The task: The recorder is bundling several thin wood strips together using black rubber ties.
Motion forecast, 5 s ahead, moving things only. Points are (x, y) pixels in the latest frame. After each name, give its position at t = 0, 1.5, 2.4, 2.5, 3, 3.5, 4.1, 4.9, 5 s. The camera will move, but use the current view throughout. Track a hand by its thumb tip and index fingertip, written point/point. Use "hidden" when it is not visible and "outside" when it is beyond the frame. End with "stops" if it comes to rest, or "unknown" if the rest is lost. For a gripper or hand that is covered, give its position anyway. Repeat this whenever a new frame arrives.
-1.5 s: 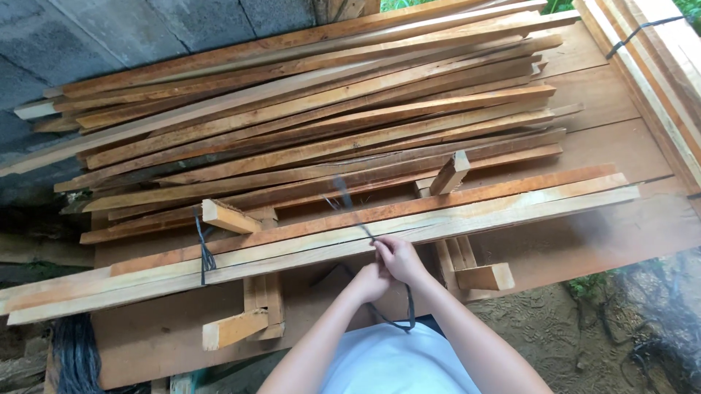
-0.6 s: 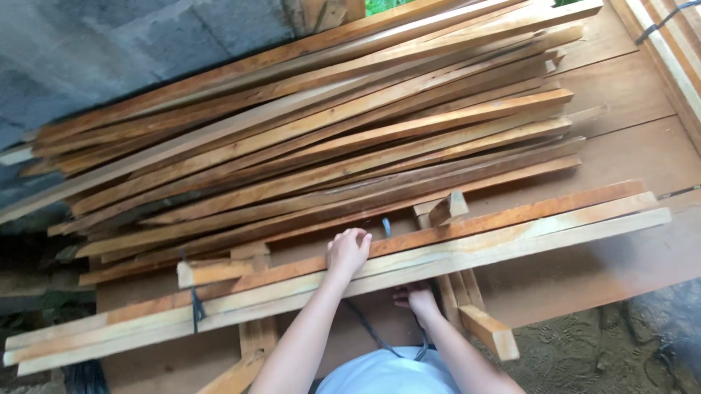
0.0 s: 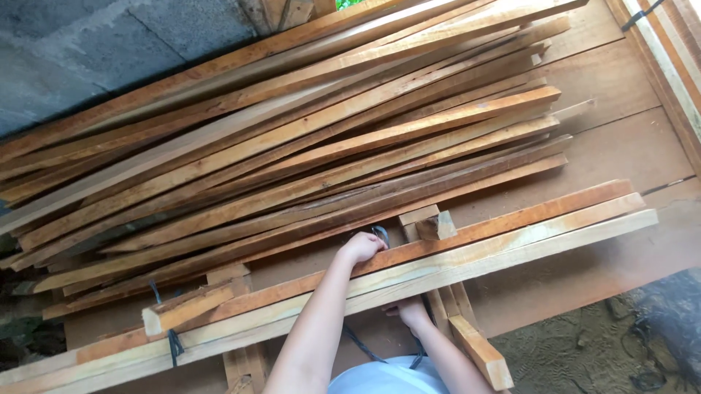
black rubber tie: (407, 323) (385, 277) (383, 263) (381, 261) (381, 236) (381, 231) (376, 237) stops
left hand: (381, 245)/(385, 251) (363, 205)/(372, 226) (373, 219)/(372, 238) (371, 218)/(370, 239) (357, 227)/(365, 243) (359, 217)/(364, 214) (378, 244)/(380, 252) (377, 246)/(375, 244) (380, 248)/(378, 246)
right hand: (398, 295)/(390, 293) (405, 323)/(402, 321) (392, 285)/(391, 270) (379, 283)/(377, 277) (381, 246)/(376, 242) (374, 244)/(373, 250) (386, 238)/(380, 246) (381, 255)/(380, 255) (379, 258)/(379, 263)

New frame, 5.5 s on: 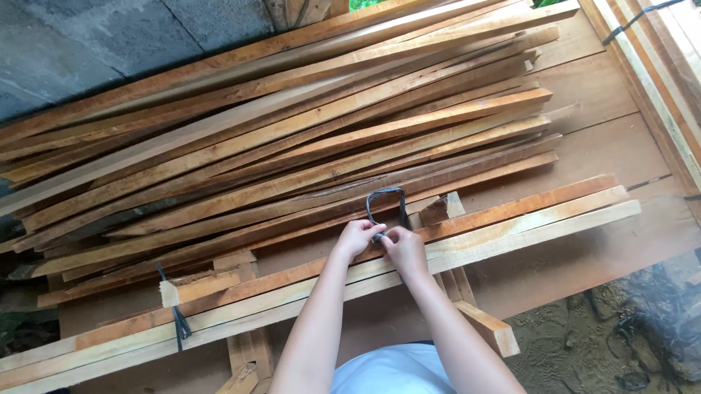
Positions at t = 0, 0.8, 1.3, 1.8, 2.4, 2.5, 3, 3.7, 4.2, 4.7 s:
left hand: (384, 229)/(382, 234) (368, 216)/(372, 225) (366, 209)/(374, 222) (364, 211)/(373, 224) (375, 230)/(380, 238) (374, 226)/(378, 238) (374, 220)/(374, 233) (381, 227)/(386, 234) (378, 226)/(385, 235) (380, 233)/(383, 237)
right hand: (382, 242)/(384, 239) (385, 261)/(389, 269) (387, 252)/(390, 260) (384, 235)/(388, 243) (389, 231)/(390, 238) (392, 232)/(391, 238) (386, 250)/(382, 260) (390, 222)/(386, 240) (380, 255)/(384, 262) (382, 230)/(385, 245)

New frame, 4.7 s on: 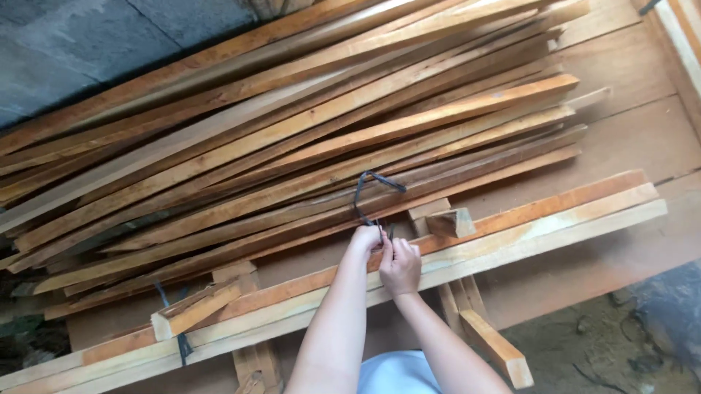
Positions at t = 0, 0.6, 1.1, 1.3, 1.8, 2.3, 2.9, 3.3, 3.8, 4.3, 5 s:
black rubber tie: (375, 224) (366, 225) (363, 224) (371, 222) (381, 231) (372, 232) (377, 236) (380, 244) (377, 236) (379, 230) (390, 228)
left hand: (383, 232)/(386, 235) (376, 230)/(382, 235) (377, 226)/(382, 232) (379, 221)/(387, 230) (382, 244)/(384, 251) (383, 240)/(381, 249) (380, 243)/(378, 243) (380, 241)/(379, 246) (376, 237)/(376, 241) (379, 215)/(382, 217) (386, 241)/(394, 230)
right hand: (383, 239)/(386, 255) (380, 264)/(382, 276) (378, 250)/(380, 264) (380, 246)/(382, 260) (386, 246)/(388, 261) (393, 246)/(390, 261) (384, 267)/(387, 259) (396, 264)/(400, 273) (383, 232)/(383, 245) (383, 243)/(380, 238) (385, 236)/(387, 249)

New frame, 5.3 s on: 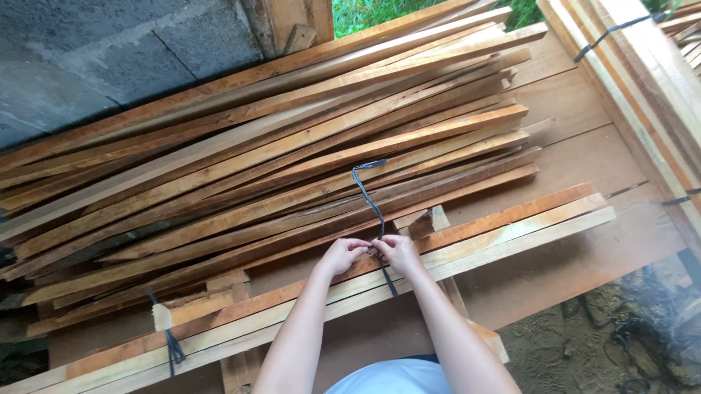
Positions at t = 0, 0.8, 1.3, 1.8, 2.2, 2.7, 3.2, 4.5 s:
black rubber tie: (381, 238) (377, 240) (376, 247) (376, 249) (379, 257) (381, 253) (382, 253) (433, 294)
left hand: (367, 252)/(373, 247) (373, 253)/(373, 250) (374, 253)/(375, 249) (374, 253)/(374, 249) (373, 256)/(373, 255) (375, 244)/(371, 246) (369, 232)/(367, 234) (351, 251)/(339, 240)
right hand: (375, 243)/(373, 246) (378, 252)/(375, 250) (371, 253)/(376, 263) (381, 256)/(379, 256) (395, 274)/(399, 278) (392, 264)/(390, 264) (395, 260)/(386, 263) (364, 280)/(368, 267)

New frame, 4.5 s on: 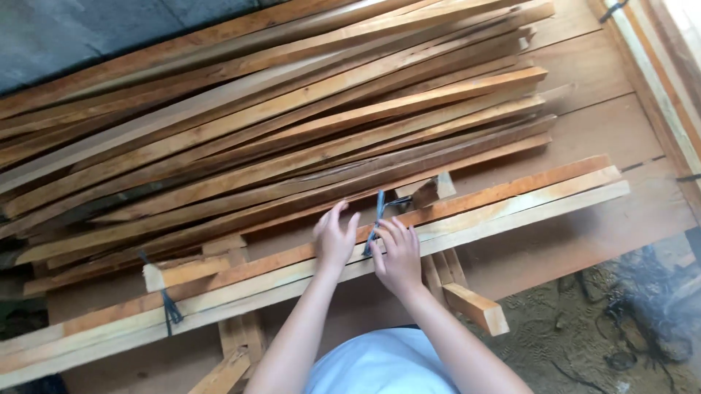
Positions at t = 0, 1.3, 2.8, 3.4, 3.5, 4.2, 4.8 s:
bundle of thin wood strips: (320, 265) (327, 272) (345, 294) (339, 295) (337, 297) (348, 288) (352, 289)
left hand: (356, 215)/(344, 203) (306, 251)/(304, 264) (320, 284)/(319, 296) (319, 281)/(319, 294) (319, 282)/(318, 295) (330, 317)/(320, 280) (327, 316)/(319, 283)
right hand: (369, 243)/(373, 230) (339, 248)/(363, 249) (370, 277)/(380, 274) (369, 274)/(379, 274) (368, 275)/(379, 275) (393, 305)/(388, 264) (396, 304)/(389, 268)

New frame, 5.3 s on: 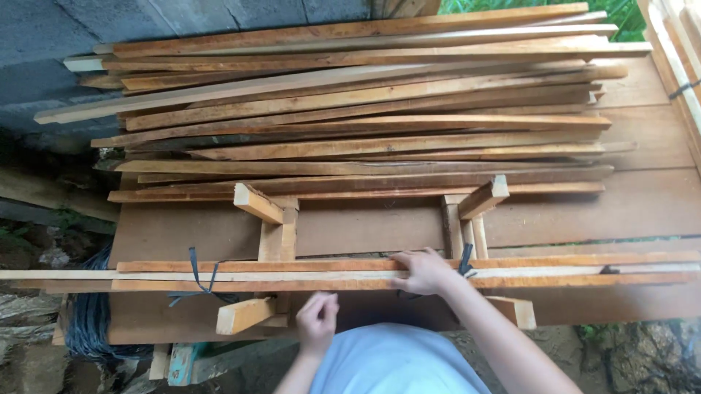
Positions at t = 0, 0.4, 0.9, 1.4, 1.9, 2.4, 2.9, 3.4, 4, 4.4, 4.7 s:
bundle of thin wood strips: (361, 275) (330, 275) (328, 271) (346, 271) (348, 271) (347, 272) (332, 272) (311, 277) (308, 277) (310, 274) (333, 276)
left hand: (335, 300)/(340, 303) (291, 251)/(300, 270) (293, 252)/(300, 265) (295, 256)/(305, 272) (291, 266)/(308, 271) (281, 278)/(300, 275) (286, 337)/(297, 328) (174, 293)/(200, 283) (193, 288)/(215, 274) (195, 332)/(202, 322) (251, 349)/(250, 346)
right hand: (389, 283)/(394, 257) (306, 296)/(314, 267) (306, 292)/(309, 268) (356, 256)/(372, 257) (357, 273)/(368, 257) (358, 267)/(370, 258) (288, 264)/(293, 257) (172, 268)/(206, 278) (184, 283)/(214, 276) (241, 277)/(253, 259) (302, 279)/(318, 261)

